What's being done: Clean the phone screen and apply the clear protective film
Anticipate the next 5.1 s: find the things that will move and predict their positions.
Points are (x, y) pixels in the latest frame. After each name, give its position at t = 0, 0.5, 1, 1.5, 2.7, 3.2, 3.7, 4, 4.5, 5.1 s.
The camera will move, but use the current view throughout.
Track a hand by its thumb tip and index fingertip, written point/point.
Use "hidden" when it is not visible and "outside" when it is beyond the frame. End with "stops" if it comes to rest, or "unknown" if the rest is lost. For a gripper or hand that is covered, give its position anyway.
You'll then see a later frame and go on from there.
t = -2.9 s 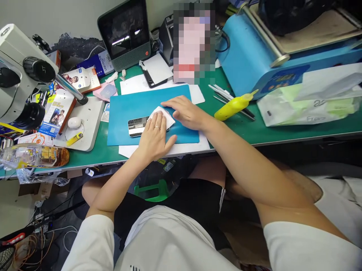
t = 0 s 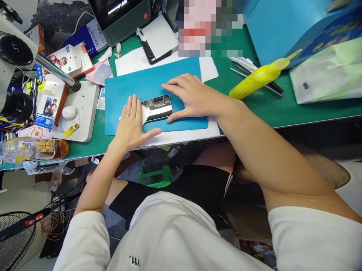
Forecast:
white cleaning wipe: (144, 114) (168, 101) (146, 114) (152, 102) (139, 111) (166, 112) (145, 111) (142, 125) (140, 107) (145, 105)
left hand: (163, 130)/(142, 99) (187, 112)/(167, 86) (166, 128)/(143, 101) (169, 108)/(149, 90) (152, 122)/(139, 95) (185, 132)/(164, 98) (161, 123)/(142, 98) (161, 143)/(139, 111) (157, 114)/(134, 95) (162, 112)/(141, 91)
right hand: (164, 122)/(156, 89) (166, 119)/(160, 84) (164, 122)/(161, 85) (167, 125)/(162, 84) (165, 122)/(156, 89) (164, 122)/(159, 98) stops

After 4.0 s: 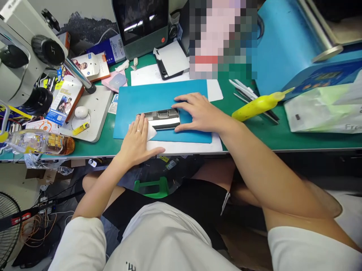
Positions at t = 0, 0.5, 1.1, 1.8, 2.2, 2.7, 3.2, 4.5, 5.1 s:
white cleaning wipe: (150, 132) (150, 115) (155, 113) (153, 117) (168, 115) (177, 113) (176, 115) (130, 106) (132, 118)
left hand: (167, 151)/(149, 119) (166, 123)/(145, 104) (171, 122)/(152, 100) (172, 132)/(157, 105) (180, 127)/(169, 101) (191, 125)/(177, 96) (191, 122)/(177, 98) (128, 110)/(136, 102) (141, 134)/(140, 114)
right hand: (171, 132)/(167, 109) (170, 132)/(167, 110) (171, 132)/(168, 109) (172, 131)/(167, 107) (175, 130)/(166, 104) (176, 116)/(170, 94) (176, 115)/(170, 92) (183, 115)/(170, 100) (173, 113)/(171, 97)

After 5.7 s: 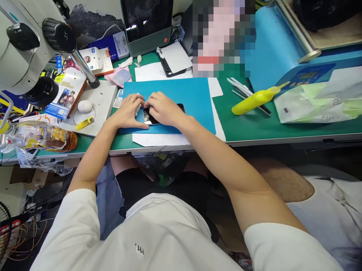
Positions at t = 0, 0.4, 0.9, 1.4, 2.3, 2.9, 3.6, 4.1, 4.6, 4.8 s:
white cleaning wipe: (138, 111) hidden hidden hidden (140, 111) (139, 105) (138, 98) (143, 97) (152, 110) (154, 110)
clear screen protector with black rim: (164, 114) (169, 113) (169, 116) (168, 116) (168, 94) stops
left hand: (150, 130)/(147, 109) (153, 129)/(148, 109) (155, 130)/(149, 112) (155, 131)/(151, 111) (153, 127)/(150, 110) (146, 97)/(149, 107) (142, 103)/(139, 100) (142, 101)/(142, 97) (160, 123)/(156, 111) (162, 125)/(157, 111)
right hand: (151, 107)/(145, 110) (150, 104)/(146, 109) (147, 103)/(146, 108) (147, 101)/(145, 107) (188, 87)/(180, 84) (212, 87)/(179, 91) (193, 86)/(184, 88) (189, 85)/(183, 90) (186, 88)/(184, 94) (185, 91)/(182, 95)

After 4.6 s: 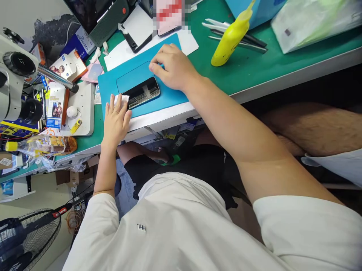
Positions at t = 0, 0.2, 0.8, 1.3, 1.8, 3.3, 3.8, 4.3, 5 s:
white cleaning wipe: (123, 100) (125, 99) (116, 101) (117, 100) (120, 100) (127, 100) (137, 95) (140, 95) (126, 102)
left hand: (131, 110)/(130, 99) (134, 111)/(131, 98) (139, 108)/(130, 95) (145, 109)/(132, 93) (147, 109)/(136, 92) (149, 111)/(145, 97) (160, 108)/(155, 92) (165, 109)/(158, 92) (157, 109)/(144, 94)
right hand: (148, 65)/(149, 71) (149, 69)/(149, 74) (153, 89)/(149, 76) (152, 100)/(149, 78) (152, 101)/(152, 83) (160, 96)/(155, 83) (163, 93)/(154, 85) (165, 90)/(155, 84) (157, 100)/(152, 85)

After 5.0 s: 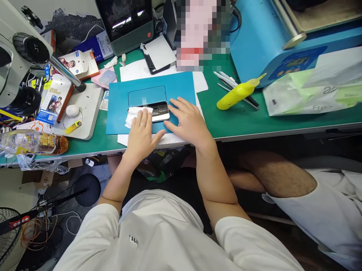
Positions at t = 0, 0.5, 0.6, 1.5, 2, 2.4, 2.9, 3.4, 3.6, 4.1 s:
white cleaning wipe: (135, 114) (137, 118) (132, 119) (123, 122) (140, 108) (154, 112) (125, 116) (143, 107) (155, 111) (143, 111)
left hand: (165, 130)/(154, 112) (161, 136)/(155, 119) (155, 135)/(148, 119) (149, 137)/(137, 118) (173, 120)/(153, 104) (187, 132)/(172, 112) (143, 128)/(135, 114) (168, 120)/(159, 106) (173, 128)/(165, 113) (160, 124)/(158, 111)
right hand: (165, 121)/(162, 106) (157, 122)/(163, 102) (156, 122)/(163, 103) (157, 122)/(163, 102) (159, 120)/(165, 102) (166, 120)/(168, 98) (157, 123)/(164, 102) (163, 120)/(164, 102) stops

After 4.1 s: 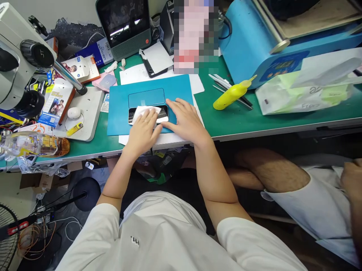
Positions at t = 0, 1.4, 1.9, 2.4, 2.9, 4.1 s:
white cleaning wipe: (143, 112) (154, 110) (137, 107) (147, 111) (140, 121) hidden
left hand: (160, 124)/(157, 112) (181, 138)/(170, 112) (162, 125)/(150, 108) (180, 127)/(161, 107) (164, 140)/(151, 119) (128, 96)/(133, 88)
right hand: (162, 121)/(163, 101) (158, 130)/(161, 100) (155, 125)/(165, 99) (165, 120)/(164, 100) (164, 121)/(162, 101) (165, 89)/(162, 75)

